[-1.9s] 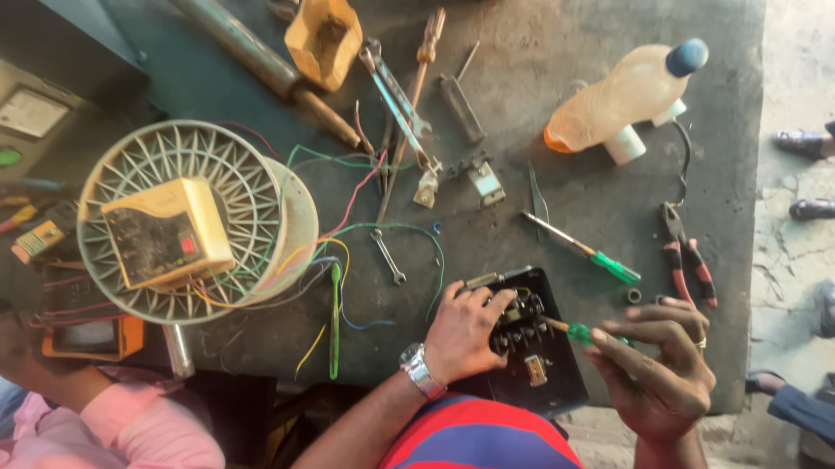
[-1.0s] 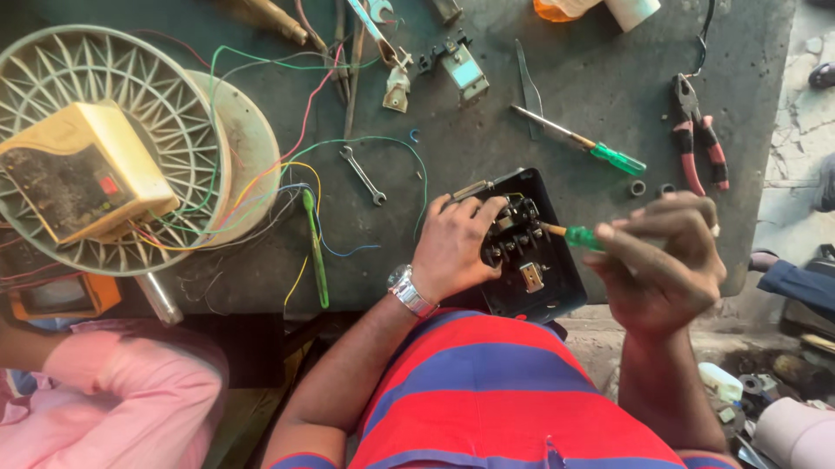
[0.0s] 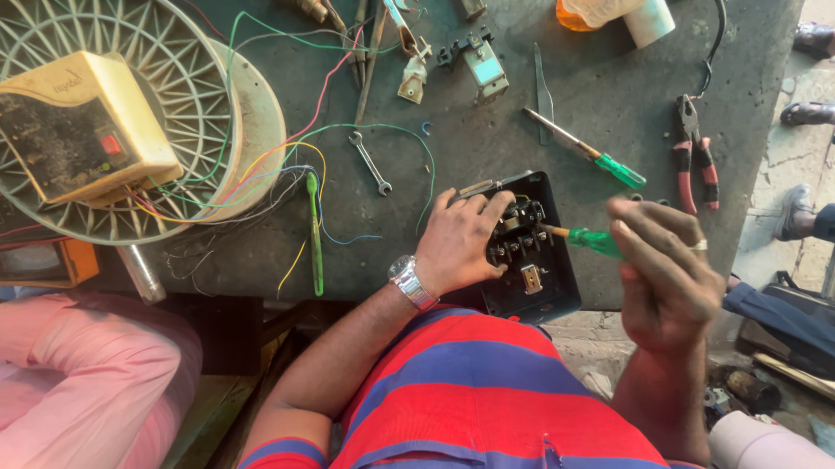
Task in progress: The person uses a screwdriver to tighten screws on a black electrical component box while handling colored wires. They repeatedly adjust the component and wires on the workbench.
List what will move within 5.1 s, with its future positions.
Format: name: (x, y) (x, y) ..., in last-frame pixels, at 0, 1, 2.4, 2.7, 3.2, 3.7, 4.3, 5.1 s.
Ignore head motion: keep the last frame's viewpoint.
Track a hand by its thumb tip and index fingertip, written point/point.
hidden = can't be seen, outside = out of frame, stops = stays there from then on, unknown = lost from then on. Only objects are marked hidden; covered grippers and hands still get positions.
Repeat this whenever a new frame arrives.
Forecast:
green-handled screwdriver: (581, 237) (584, 240) (556, 219) (548, 227) (568, 252) (591, 281) (543, 264) (506, 256)
black electrical component box: (527, 249) (523, 253) (508, 261) (517, 278) (520, 264) (517, 278) (499, 258) (491, 249)
left hand: (504, 268)/(509, 195) (505, 271)/(507, 192) (500, 260)/(502, 178) (499, 263)/(499, 184) (496, 267)/(496, 189) (490, 282)/(465, 217) (492, 273)/(467, 214) (492, 270)/(470, 202)
right hand: (613, 254)/(615, 234) (609, 236)/(626, 215) (608, 210)/(578, 203) (594, 217)/(587, 235) (589, 195)/(566, 229) (737, 316)/(657, 316) (647, 273)/(592, 291) (577, 289)/(553, 272)

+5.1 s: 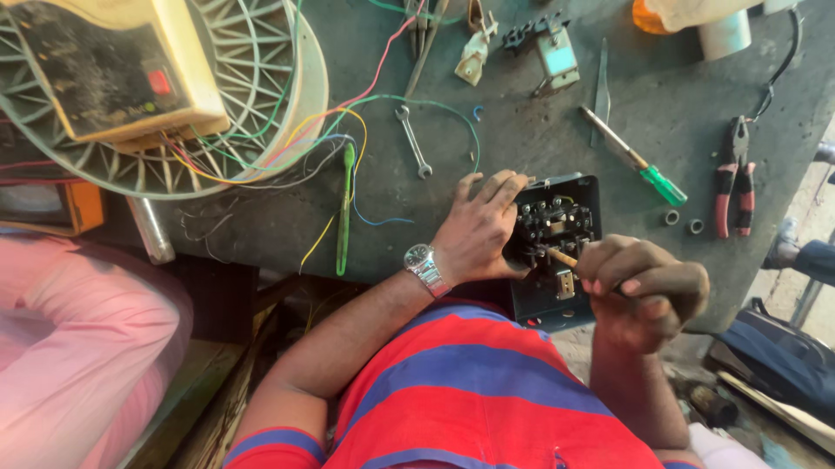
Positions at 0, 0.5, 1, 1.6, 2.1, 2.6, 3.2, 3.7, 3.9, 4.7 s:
green-handled screwdriver: (574, 263) (590, 277) (588, 279) (586, 286) (577, 294) (579, 289) (589, 287) (598, 275) (598, 274) (580, 266)
black electrical component box: (555, 253) (574, 266) (571, 280) (601, 376) (601, 376) (601, 376) (553, 260) (549, 254) (548, 254) (550, 244)
left hand: (529, 270)/(517, 198) (525, 265)/(514, 201) (523, 259)/(514, 193) (533, 294)/(538, 196) unknown
right hand: (658, 309)/(621, 286) (585, 287)/(607, 268) (595, 284)/(612, 265) (585, 290)/(600, 278) (578, 293)/(593, 285) (595, 297)/(590, 284) (591, 286)/(612, 268) (612, 276)/(626, 251) (621, 274)/(628, 249) (593, 272)/(604, 254)

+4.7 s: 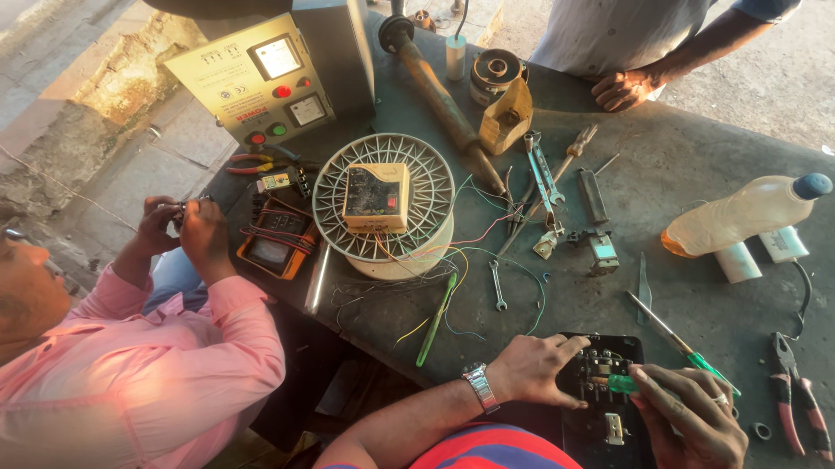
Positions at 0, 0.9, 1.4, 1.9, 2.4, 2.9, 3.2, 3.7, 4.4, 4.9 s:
green-handled screwdriver: (618, 383) (618, 380) (624, 375) (619, 376) (622, 379) (674, 380) (668, 383) (659, 386) (642, 382) (634, 379)
right hand: (632, 395)/(636, 370) (641, 388)/(633, 366) (632, 382)/(642, 360) (638, 385)/(633, 360) (623, 387)/(644, 365) (670, 386)/(710, 356) (670, 396)/(718, 372) (667, 407)/(710, 388) (661, 412)/(673, 393) (639, 399)/(650, 373)

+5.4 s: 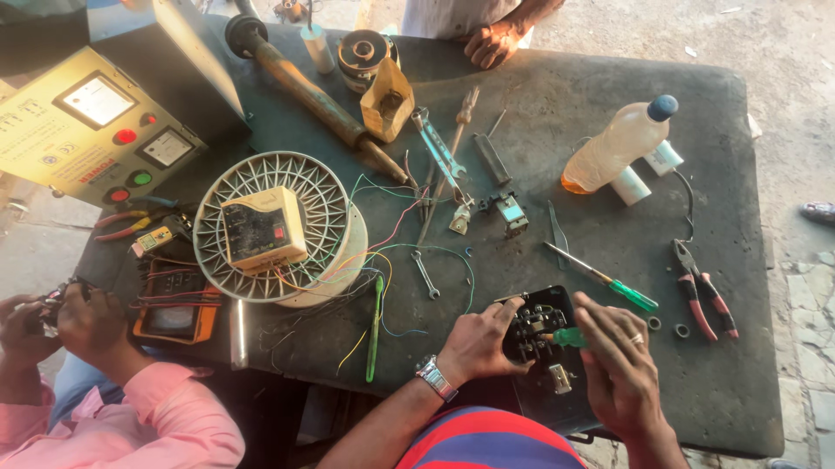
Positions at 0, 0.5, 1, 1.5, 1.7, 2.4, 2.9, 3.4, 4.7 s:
green-handled screwdriver: (564, 336) (565, 340) (556, 344) (552, 344) (553, 338) (552, 337) (563, 343) (602, 333) (578, 330)
left hand: (533, 365)/(520, 298) (531, 365)/(519, 298) (531, 367)/(518, 297) (533, 367)/(518, 298) (533, 372)/(519, 296) (534, 365)/(518, 297) (534, 368)/(519, 300) (536, 373)/(519, 302) (541, 381)/(523, 311)
right hand: (573, 346)/(575, 318) (571, 347)/(573, 319) (572, 350)/(562, 328) (575, 355)/(556, 329) (575, 341)/(557, 323) (570, 332)/(554, 314) (558, 340)/(572, 312) (605, 332)/(647, 309) (600, 355)/(605, 325)

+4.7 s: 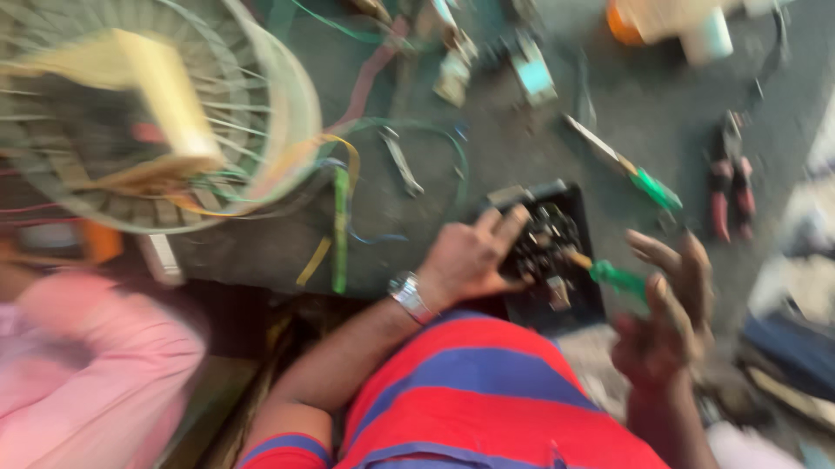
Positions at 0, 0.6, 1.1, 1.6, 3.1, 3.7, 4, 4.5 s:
green-handled screwdriver: (605, 272) (594, 250) (587, 237) (590, 272) (623, 321) (615, 310) (619, 316) (605, 310)
black electrical component box: (547, 263) (535, 209) (545, 251) (548, 267) (565, 295) (559, 290) stops
left hand: (529, 286)/(518, 208) (501, 235)/(511, 188) (525, 273)/(514, 190) (530, 281)/(512, 199) (519, 296)/(519, 291) (510, 293)/(523, 290) (509, 291)/(520, 286) (508, 285)/(520, 281)
right hand: (624, 302)/(648, 278) (605, 199)/(610, 175) (616, 238)/(623, 216) (615, 269)/(624, 252) (640, 316)/(633, 307) (633, 306)/(626, 296) (646, 317)/(640, 298) (624, 300)/(620, 302)

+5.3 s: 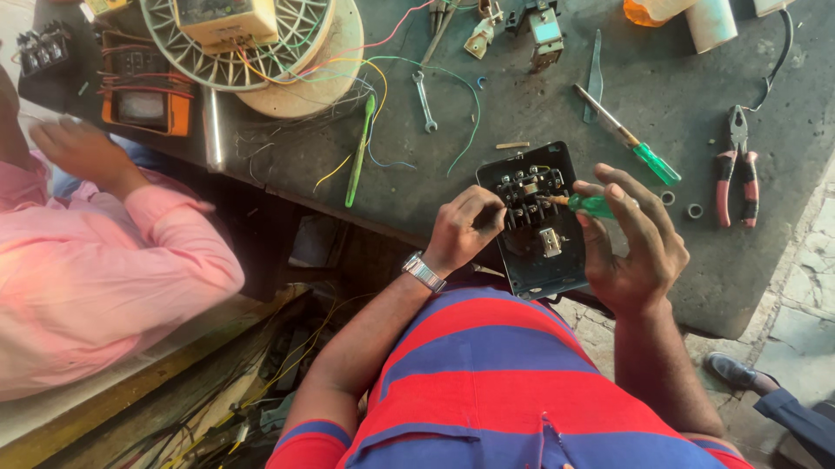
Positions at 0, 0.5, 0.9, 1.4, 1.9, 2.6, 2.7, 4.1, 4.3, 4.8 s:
green-handled screwdriver: (581, 203) (576, 204) (571, 205) (551, 206) (538, 211) (542, 201) (542, 202) (539, 200) (546, 193) (637, 218)
left hand: (503, 213)/(498, 207) (505, 212)/(505, 183) (504, 212)/(504, 187) (504, 212)/(504, 187) (503, 211)/(506, 186) (502, 207)/(503, 181) (502, 208)/(503, 181) (502, 207)/(497, 199) (502, 207)/(498, 198) (487, 167)/(479, 147)
right hand: (579, 207)/(608, 181) (587, 207)/(631, 178) (583, 209)/(623, 184) (563, 224)/(579, 189) (543, 223)/(553, 198) (562, 205)/(556, 182) (568, 203)/(559, 181) (579, 197)/(554, 185) (584, 183)/(571, 176) (653, 197)/(685, 170)

